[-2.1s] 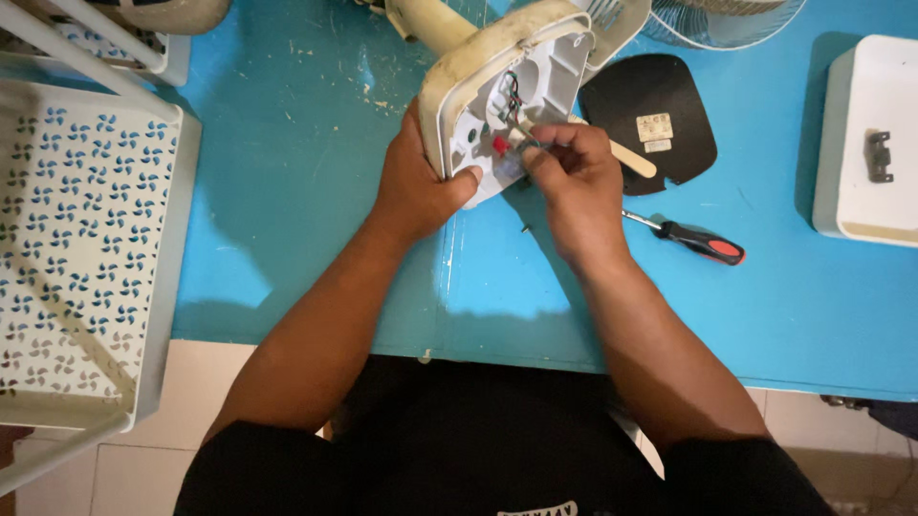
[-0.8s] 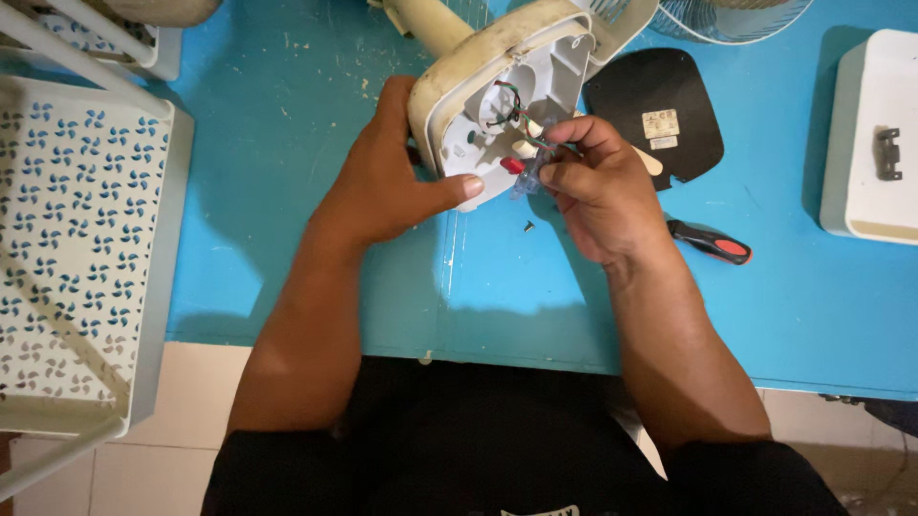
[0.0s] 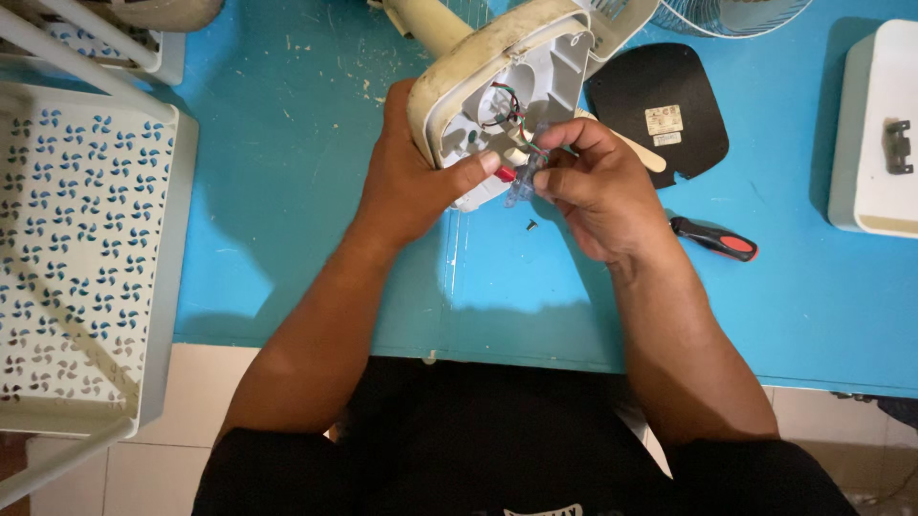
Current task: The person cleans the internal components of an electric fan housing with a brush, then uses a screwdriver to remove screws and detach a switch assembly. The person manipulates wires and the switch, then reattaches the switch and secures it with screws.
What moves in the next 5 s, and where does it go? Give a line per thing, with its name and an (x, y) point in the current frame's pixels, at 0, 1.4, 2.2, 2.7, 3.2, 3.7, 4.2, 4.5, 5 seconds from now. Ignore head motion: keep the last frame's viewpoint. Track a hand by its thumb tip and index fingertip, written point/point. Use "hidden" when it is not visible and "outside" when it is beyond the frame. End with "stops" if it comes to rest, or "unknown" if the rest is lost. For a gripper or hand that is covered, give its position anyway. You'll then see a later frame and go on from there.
small wooden-handled brush: (635, 149) (635, 149) (635, 149) (635, 149) (596, 129) (672, 112) (572, 170) (584, 161) (636, 140)
left hand: (492, 163)/(446, 89) (506, 243)/(441, 176) (527, 193)/(511, 140) (517, 189)/(513, 145) (522, 190)/(511, 135) stops
right hand: (538, 179)/(547, 144) (546, 173)/(551, 142) (543, 176)/(553, 144) (581, 156)/(585, 130) (620, 150)/(636, 128) (692, 111)/(696, 95) (607, 150)/(620, 153) (613, 148)/(627, 150) (660, 129)/(669, 134)

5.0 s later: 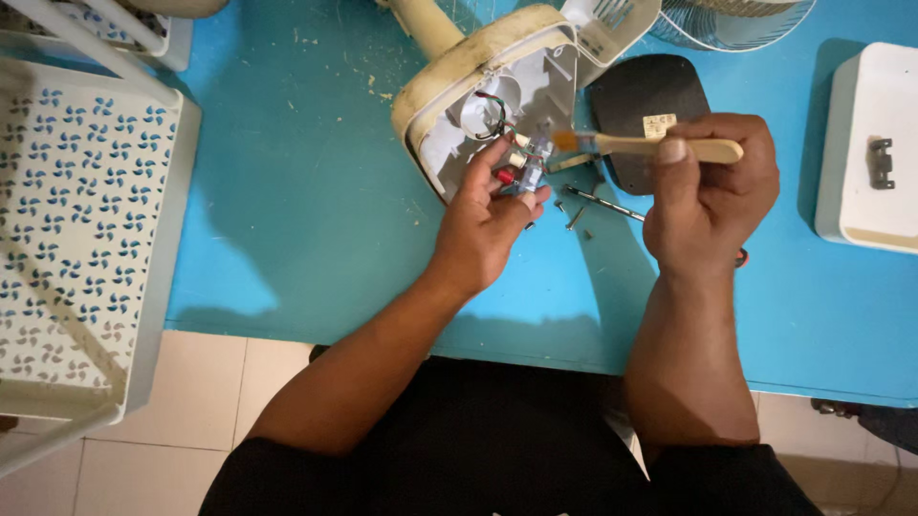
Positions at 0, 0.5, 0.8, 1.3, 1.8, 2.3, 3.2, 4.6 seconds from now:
switch assembly with red and white buttons: (528, 165) (525, 163) (525, 161) (528, 162) (527, 159) (527, 160) (528, 159) (547, 145)
small wooden-handled brush: (643, 146) (653, 147) (643, 151) (678, 127) (669, 107) (657, 123) stops
left hand: (527, 198)/(511, 139) (519, 198)/(508, 140) (517, 192)/(505, 137) (520, 191)/(511, 138) (521, 196)/(507, 137) (523, 198)/(506, 137) (531, 204)/(514, 136) (488, 175)/(475, 120)
right hand: (662, 139)/(670, 144) (678, 122)/(685, 135) (678, 127)/(680, 133) (713, 103)/(719, 116) (689, 128)/(691, 123) (679, 121)/(689, 123) (539, 180)/(546, 146) (560, 160)/(567, 134)

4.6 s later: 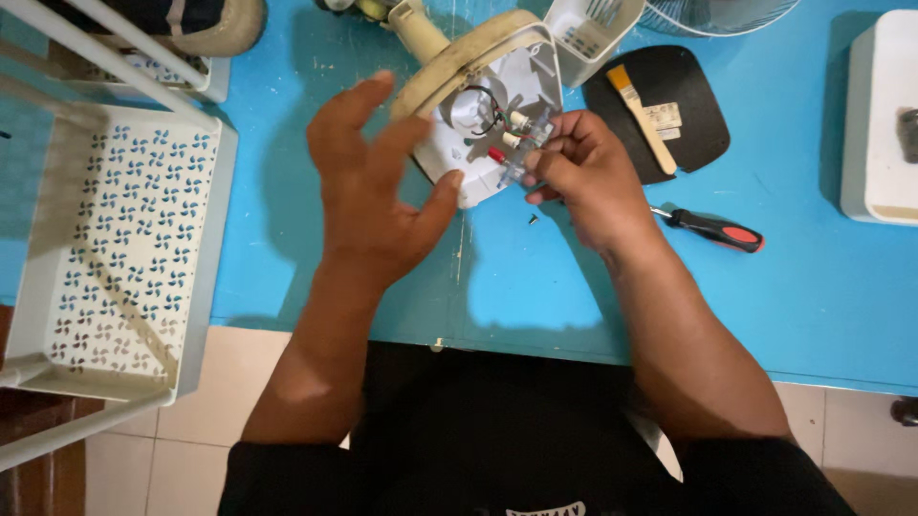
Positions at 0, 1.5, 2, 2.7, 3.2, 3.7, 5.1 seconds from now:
cream electric fan base housing: (480, 103) (492, 101) (499, 101) (499, 105) (493, 106) (490, 99) (500, 90)
switch assembly with red and white buttons: (521, 146) (504, 146) (505, 143) (502, 144) (498, 144) (501, 137) (503, 135)
left hand: (453, 174)/(428, 124) (449, 132)/(442, 46) (449, 128)/(436, 51) (450, 128)/(439, 60) (451, 130)/(431, 54) (463, 156)/(403, 50) (473, 161)/(428, 115)
right hand: (533, 159)/(540, 135) (502, 151)/(525, 138) (500, 146)/(519, 139) (501, 144)/(516, 137) (499, 144)/(515, 140) (501, 142)/(518, 136) (507, 136)/(537, 117)

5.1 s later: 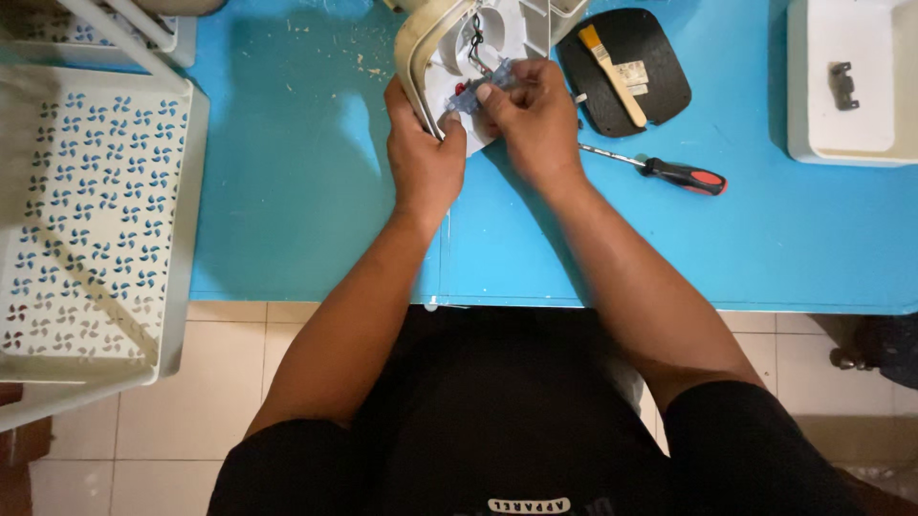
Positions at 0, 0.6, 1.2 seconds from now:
small cream plastic rod with dark end piece: (579, 99) (565, 105) (551, 112)
right hand: (483, 85)/(510, 70) (508, 94)/(509, 65) (564, 118)/(561, 110)

